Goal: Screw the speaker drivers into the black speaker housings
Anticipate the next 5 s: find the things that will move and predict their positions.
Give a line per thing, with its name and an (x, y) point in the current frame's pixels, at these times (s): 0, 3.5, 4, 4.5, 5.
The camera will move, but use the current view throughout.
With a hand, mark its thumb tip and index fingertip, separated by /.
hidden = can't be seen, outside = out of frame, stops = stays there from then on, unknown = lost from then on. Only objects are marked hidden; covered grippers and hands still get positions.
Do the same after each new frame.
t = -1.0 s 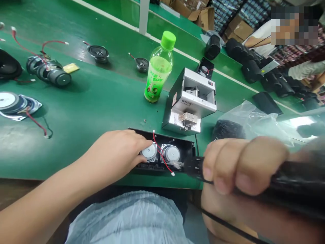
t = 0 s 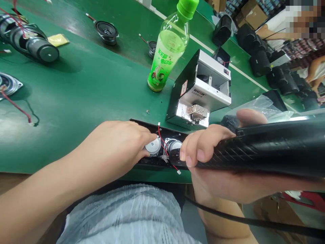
black electric screwdriver: (254, 150) (248, 144) (232, 163) (215, 183) (235, 211)
left hand: (145, 148)/(154, 144) (154, 145)/(156, 144) (151, 148)/(152, 147) (151, 151)/(153, 148) (149, 152)/(152, 148)

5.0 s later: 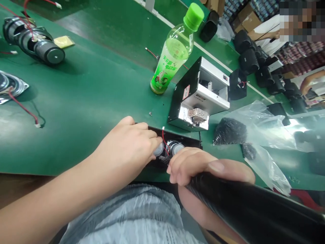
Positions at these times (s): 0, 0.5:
left hand: (153, 152)/(155, 149) (154, 148)/(159, 142)

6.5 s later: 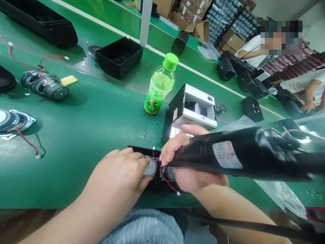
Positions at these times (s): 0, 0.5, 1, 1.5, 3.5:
black electric screwdriver: (229, 153) (315, 132) (285, 114) (271, 124) hidden
black speaker housing: (160, 171) (177, 174) (177, 172) (177, 174) (165, 171)
left hand: (145, 174)/(144, 171) (160, 172)/(161, 170) (163, 192)/(168, 186) (157, 192)/(168, 187) (164, 187)/(167, 183)

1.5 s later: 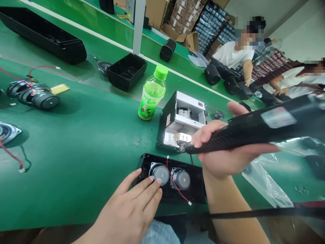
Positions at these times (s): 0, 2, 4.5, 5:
black electric screwdriver: (249, 129) hidden (190, 200) (194, 200)
black speaker housing: (172, 180) (160, 177) stops
left hand: (152, 201)/(164, 194) (159, 194)/(162, 190) (150, 191)/(146, 153) (152, 194)/(147, 153)

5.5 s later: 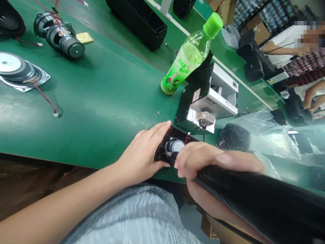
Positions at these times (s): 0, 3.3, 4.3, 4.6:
black electric screwdriver: hidden (251, 137) (250, 124) (250, 124)
black speaker housing: (178, 146) hidden (139, 25) (139, 25)
silver speaker driver with red wire: (21, 72) (21, 72) (21, 72) (21, 84)
right hand: (206, 166)/(216, 162) (255, 129)/(230, 120) unknown

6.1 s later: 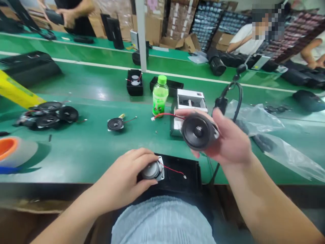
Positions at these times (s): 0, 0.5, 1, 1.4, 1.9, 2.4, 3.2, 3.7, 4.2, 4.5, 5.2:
silver speaker driver with red wire: (152, 169) (158, 168) (160, 167) (161, 166) (162, 164) (162, 164) stops
silver speaker driver with red wire: (199, 131) (217, 168) (217, 166) (204, 169) (182, 172) (176, 168) (180, 171) (187, 169) (181, 172) (179, 171) (177, 171)
left hand: (152, 177)/(155, 161) (155, 174)/(161, 168) unknown
right hand: (207, 106)/(175, 113) (220, 173)/(211, 153) (214, 175)/(213, 154) (204, 179)/(205, 159) (192, 185)/(185, 179) (178, 174)/(181, 170) (185, 177)/(179, 163) (193, 174)/(182, 164) (189, 184)/(177, 164) (179, 178)/(180, 166) (177, 181)/(176, 168)

